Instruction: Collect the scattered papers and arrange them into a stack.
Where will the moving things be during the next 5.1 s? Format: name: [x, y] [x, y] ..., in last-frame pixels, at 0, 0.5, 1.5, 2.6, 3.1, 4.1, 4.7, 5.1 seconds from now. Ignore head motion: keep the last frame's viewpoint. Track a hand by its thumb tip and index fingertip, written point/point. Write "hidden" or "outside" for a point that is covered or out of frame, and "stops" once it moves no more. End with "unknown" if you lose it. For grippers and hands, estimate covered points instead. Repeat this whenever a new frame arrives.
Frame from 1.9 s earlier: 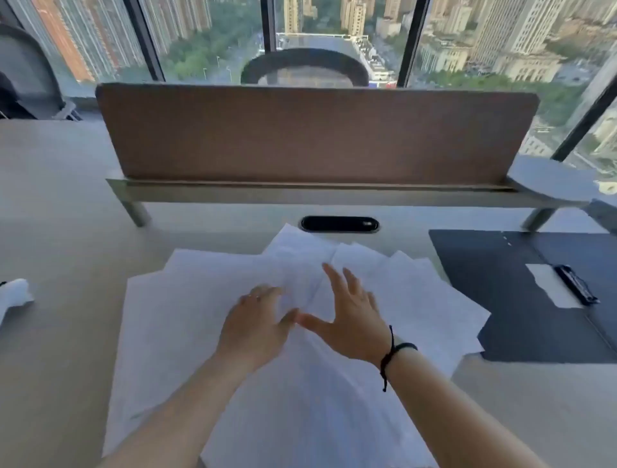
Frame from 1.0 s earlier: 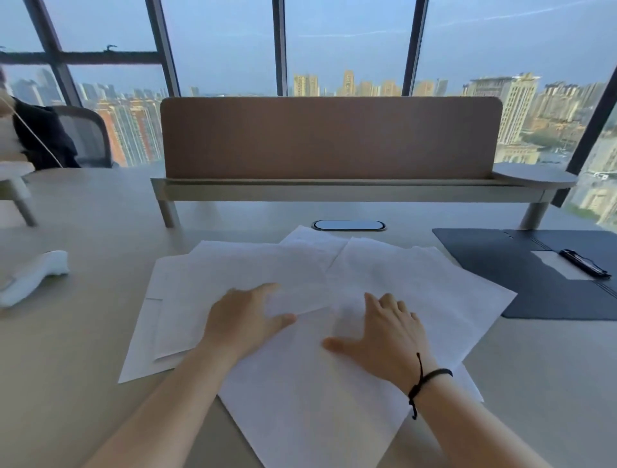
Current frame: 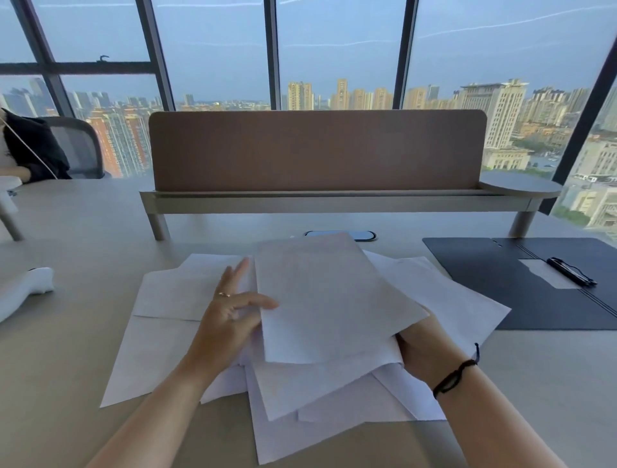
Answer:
white paper sheets: [318, 318] [303, 319] [310, 335] [307, 347] [312, 333] [316, 343] [251, 286] [255, 291]
left hand: [263, 308]/[279, 305] [256, 305]/[257, 297] [265, 307]/[272, 307] [265, 302]/[266, 304] [258, 291]/[259, 286] [284, 335]/[294, 325] [223, 292]/[231, 284] [223, 295]/[235, 284]
right hand: [370, 302]/[362, 299] [378, 304]/[374, 307] [372, 294]/[364, 320] [349, 339]/[359, 303] [375, 289]/[399, 276] [347, 301]/[345, 312] [287, 361]/[293, 316] [310, 359]/[326, 298]

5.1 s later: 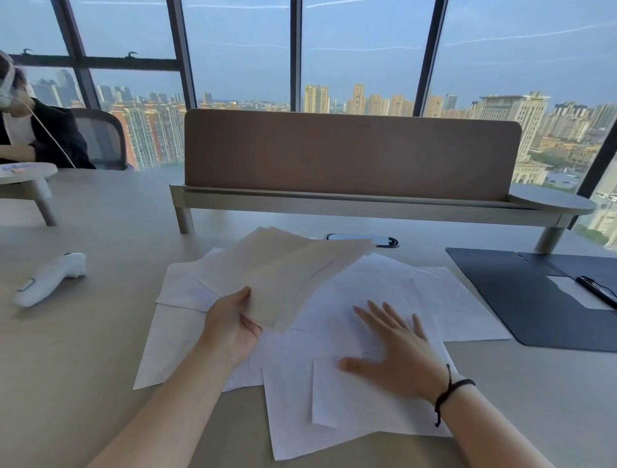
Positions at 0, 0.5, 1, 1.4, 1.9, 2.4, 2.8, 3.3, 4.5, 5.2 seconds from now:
white paper sheets: [284, 290] [268, 278] [261, 308] [287, 305] [282, 294] [277, 292] [275, 290] [267, 288] [273, 290] [300, 324]
left hand: [251, 291]/[262, 281] [245, 293]/[252, 287] [210, 283]/[211, 292] [243, 282]/[250, 291] [247, 272]/[255, 277] [236, 274]/[242, 281] [231, 273]/[237, 277] [225, 273]/[233, 273] [227, 281]/[244, 270] [245, 287]/[257, 284]
right hand: [339, 361]/[353, 301] [294, 371]/[300, 303] [380, 321]/[405, 296] [382, 306]/[405, 284] [367, 313]/[400, 293] [367, 320]/[400, 297] [378, 321]/[414, 307] [366, 330]/[396, 322] [381, 325]/[409, 318] [393, 338]/[393, 340]

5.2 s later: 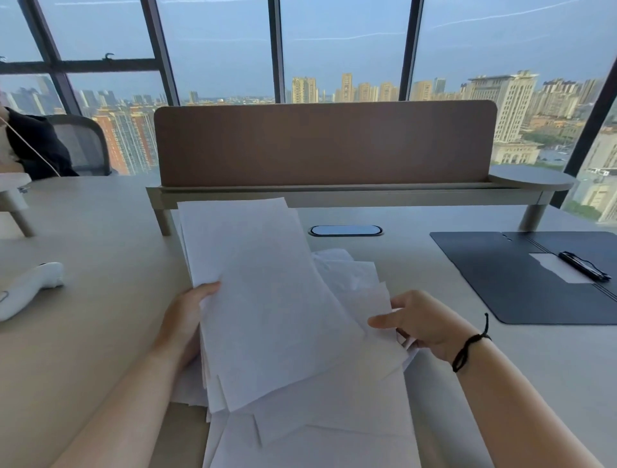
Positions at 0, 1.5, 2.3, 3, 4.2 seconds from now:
white paper sheets: [280, 318] [296, 330] [307, 352] stops
left hand: [222, 286]/[235, 281] [218, 279]/[224, 283] [247, 291]/[256, 289] [255, 299]/[258, 292] [252, 305]/[252, 286]
right hand: [373, 326]/[374, 327] [387, 279]/[392, 309] [388, 269]/[389, 293] [378, 272]/[365, 286] [380, 296]/[375, 295]

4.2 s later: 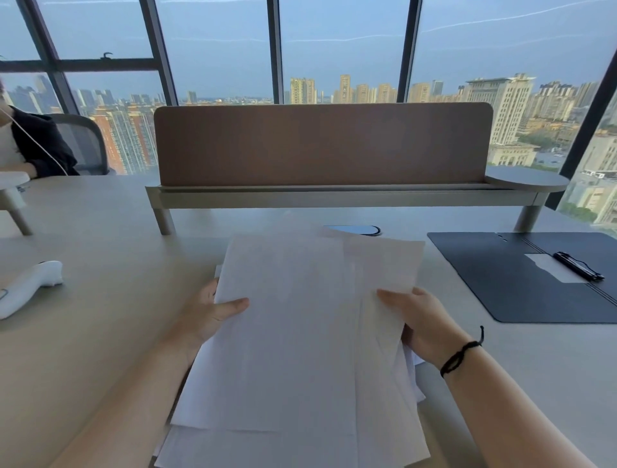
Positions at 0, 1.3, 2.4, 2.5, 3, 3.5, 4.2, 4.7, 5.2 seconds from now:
white paper sheets: [304, 347] [296, 334] [293, 300] [292, 285] [303, 200] [317, 214] [318, 258] [314, 259] [297, 245]
left hand: [251, 303]/[252, 285] [234, 294]/[231, 281] [246, 284]/[241, 268] [235, 263]/[232, 252] [249, 167]/[234, 149] [265, 154]/[266, 157] [262, 228]/[265, 222] [282, 278]/[282, 263] [260, 263]/[265, 263]
right hand: [378, 295]/[373, 294] [381, 323]/[345, 299] [354, 282]/[394, 259] [356, 272]/[369, 264] [363, 187]/[360, 194] [384, 183]/[381, 187] [387, 232]/[382, 222] [351, 269]/[349, 263] [364, 253]/[350, 263]

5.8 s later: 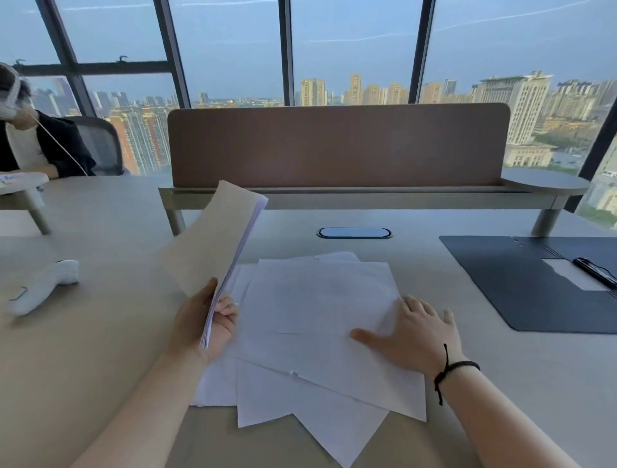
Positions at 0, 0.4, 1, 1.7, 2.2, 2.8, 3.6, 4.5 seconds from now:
white paper sheets: [220, 253] [206, 254] [211, 249] [197, 244] [230, 245] [283, 283] [295, 290] [298, 306]
left hand: [214, 289]/[221, 282] [207, 291]/[212, 284] [211, 283]/[218, 276] [203, 277]/[205, 279] [217, 276]/[234, 271] [245, 282]/[251, 287] [235, 276]/[249, 277] [229, 281]/[243, 281]
right hand: [353, 328]/[395, 305] [340, 301]/[372, 291] [327, 327]/[368, 316] [388, 333]/[377, 331] [368, 345]/[357, 341] [380, 361]/[369, 359] [371, 302]/[362, 305] [408, 286]/[391, 292]

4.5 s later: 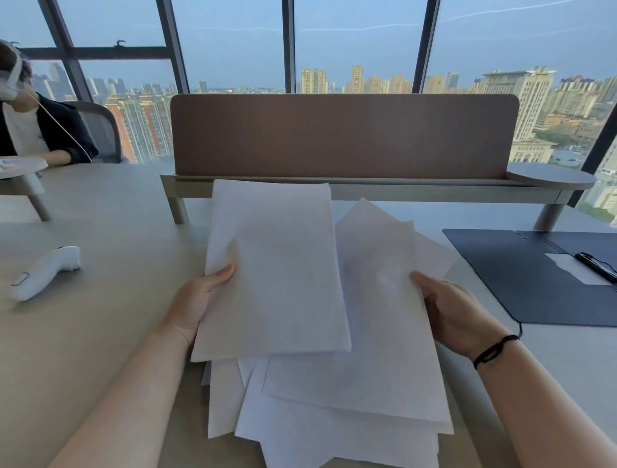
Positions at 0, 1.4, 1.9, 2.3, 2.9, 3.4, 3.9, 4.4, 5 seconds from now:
white paper sheets: [304, 294] [337, 334] [328, 215] [338, 272] [343, 267] [325, 229] [335, 255] [330, 255] [333, 251]
left hand: [234, 269]/[248, 269] [289, 310]/[271, 288] [269, 205]/[258, 191] [290, 270]/[282, 235] [306, 304]/[302, 278] [273, 259]/[270, 243] [282, 277]/[280, 264] [263, 238]/[250, 282] [266, 203]/[257, 190]
right hand: [413, 277]/[396, 283] [385, 309]/[377, 295] [419, 207]/[414, 184] [412, 263]/[403, 231] [514, 137]/[481, 127] [540, 96]/[491, 98] [464, 148]/[440, 156] [442, 264]/[389, 227] [419, 192]/[403, 182]

